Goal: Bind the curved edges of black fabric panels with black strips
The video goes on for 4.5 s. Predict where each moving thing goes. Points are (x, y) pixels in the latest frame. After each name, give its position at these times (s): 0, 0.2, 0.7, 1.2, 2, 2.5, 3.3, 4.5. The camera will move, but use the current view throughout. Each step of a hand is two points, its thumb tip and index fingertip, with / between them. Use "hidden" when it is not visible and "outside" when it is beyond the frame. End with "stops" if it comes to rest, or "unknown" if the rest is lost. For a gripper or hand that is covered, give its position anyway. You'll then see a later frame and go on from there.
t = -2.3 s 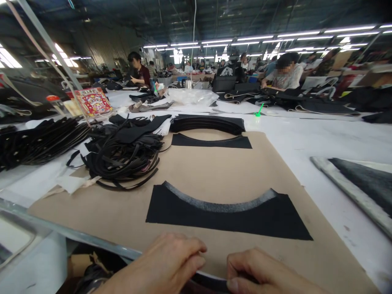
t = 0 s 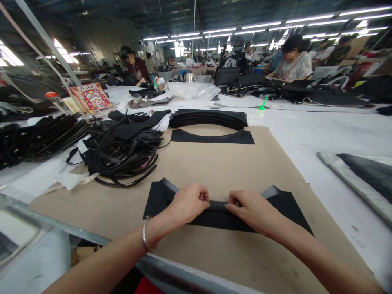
left hand: (206, 205)/(208, 206) (205, 204)/(208, 206) (208, 205)/(210, 206) (211, 205)/(209, 206) (211, 205)/(208, 205) (209, 203)/(210, 197) (220, 217)/(240, 208) (222, 223)/(242, 211)
right hand: (229, 204)/(233, 210) (228, 204)/(232, 210) (230, 204)/(234, 209) (232, 204)/(236, 210) (233, 203)/(237, 209) (234, 206)/(237, 197) (264, 202)/(264, 203) (272, 192)/(275, 194)

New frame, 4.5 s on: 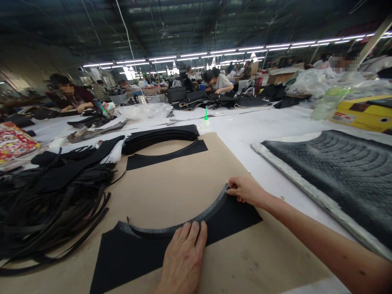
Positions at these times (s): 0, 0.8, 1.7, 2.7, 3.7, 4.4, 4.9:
black fabric panel with curved edge: (187, 241) (187, 241) (181, 241) (183, 241) (175, 243) stops
narrow black binding strip: (184, 231) (186, 230) (181, 230) (182, 230) (176, 232) stops
left hand: (189, 247)/(205, 223) (202, 248)/(202, 237) (141, 235)/(138, 242) (140, 234)/(140, 236) (127, 231)/(127, 228) (128, 229)/(122, 222) (116, 227)/(118, 222)

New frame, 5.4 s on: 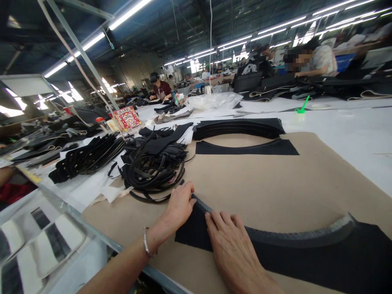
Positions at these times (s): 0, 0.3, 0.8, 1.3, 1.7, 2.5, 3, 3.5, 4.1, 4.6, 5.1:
black fabric panel with curved edge: (257, 249) (258, 249) (259, 251) (257, 250) (257, 249) (255, 251) (256, 251) (258, 253) (258, 253) (263, 256) (267, 258)
narrow black binding strip: (258, 240) (259, 240) (259, 242) (259, 241) (258, 240) (257, 241) (257, 241) (259, 244) (259, 244) (264, 246) (266, 247)
left hand: (192, 200)/(194, 195) (188, 204)/(198, 202) (191, 200)/(200, 194) (193, 200)/(197, 204) (188, 199)/(198, 205) (177, 211)/(194, 207) (177, 212)/(194, 206) (180, 209)/(194, 210) (201, 213)/(211, 219) (200, 223)/(217, 223) (209, 230)/(228, 227)
right hand: (216, 234)/(206, 218) (216, 232)/(206, 217) (206, 212)/(205, 198) (204, 208)/(201, 206) (209, 213)/(198, 212) (208, 217)/(193, 206) (202, 214)/(190, 200) (206, 217)/(199, 198) (216, 223)/(213, 222) (227, 231)/(221, 232) (238, 238)/(230, 242)

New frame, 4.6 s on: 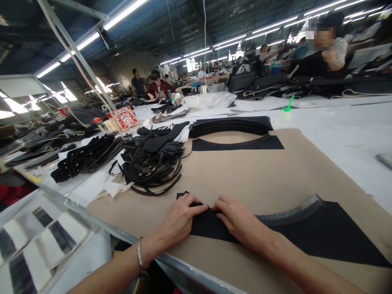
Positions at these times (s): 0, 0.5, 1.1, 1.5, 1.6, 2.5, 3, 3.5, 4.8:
black fabric panel with curved edge: (247, 231) (250, 232) (252, 236) (253, 236) (254, 238) (257, 242) (251, 247) (255, 250) (258, 254)
narrow black binding strip: (249, 223) (250, 223) (253, 226) (251, 225) (253, 226) (256, 230) (251, 235) (255, 236) (257, 240)
left hand: (195, 209)/(211, 208) (203, 213)/(219, 211) (210, 224)/(226, 219) (231, 223)/(241, 219) (230, 222)/(241, 221) (240, 235)/(254, 230) (234, 232)/(244, 227) (244, 235)/(257, 236) (251, 252)/(274, 241)
right hand: (219, 213)/(214, 215) (228, 218)/(221, 222) (242, 225)/(240, 225) (247, 227)/(246, 220) (250, 226)/(248, 221) (261, 233)/(258, 228) (262, 240)/(260, 235) (269, 244)/(263, 239) (297, 249)/(292, 257)

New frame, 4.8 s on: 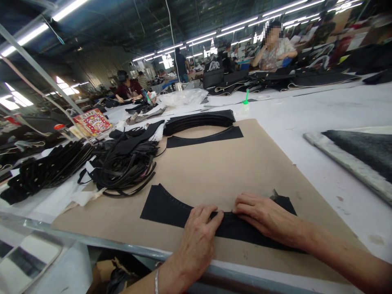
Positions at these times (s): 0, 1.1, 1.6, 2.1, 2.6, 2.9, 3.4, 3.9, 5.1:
black fabric panel with curved edge: (213, 225) (215, 228) (217, 227) (219, 227) (221, 227) (224, 228) (224, 228) (226, 228) (218, 226)
narrow black binding strip: (213, 214) (214, 217) (217, 216) (218, 217) (219, 217) (221, 218) (221, 217) (224, 218) (217, 216)
left hand: (209, 225)/(226, 212) (225, 225)/(238, 218) (225, 225)/(242, 219) (239, 228)/(253, 218) (252, 224)/(265, 215) (257, 221)/(274, 218) (263, 223)/(272, 214) (269, 219)/(279, 218) (269, 229)/(278, 213)
right hand: (238, 214)/(236, 221) (241, 218)/(241, 221) (257, 220)/(254, 223) (268, 220)/(264, 222) (272, 219)/(266, 213) (275, 211)/(272, 214) (279, 216)/(274, 214) (285, 214)/(281, 216) (310, 226)/(278, 214)

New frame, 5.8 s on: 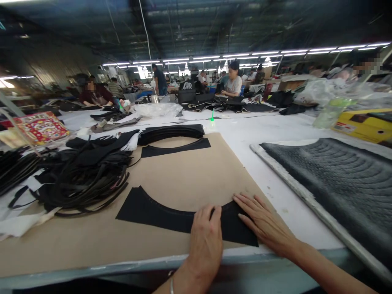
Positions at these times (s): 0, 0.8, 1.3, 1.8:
left hand: (216, 220)/(222, 208) (201, 227)/(207, 214) (179, 226)/(189, 214) (184, 227)/(194, 213)
right hand: (240, 216)/(232, 197) (222, 231)/(214, 208) (223, 229)/(214, 209) (209, 233)/(198, 217)

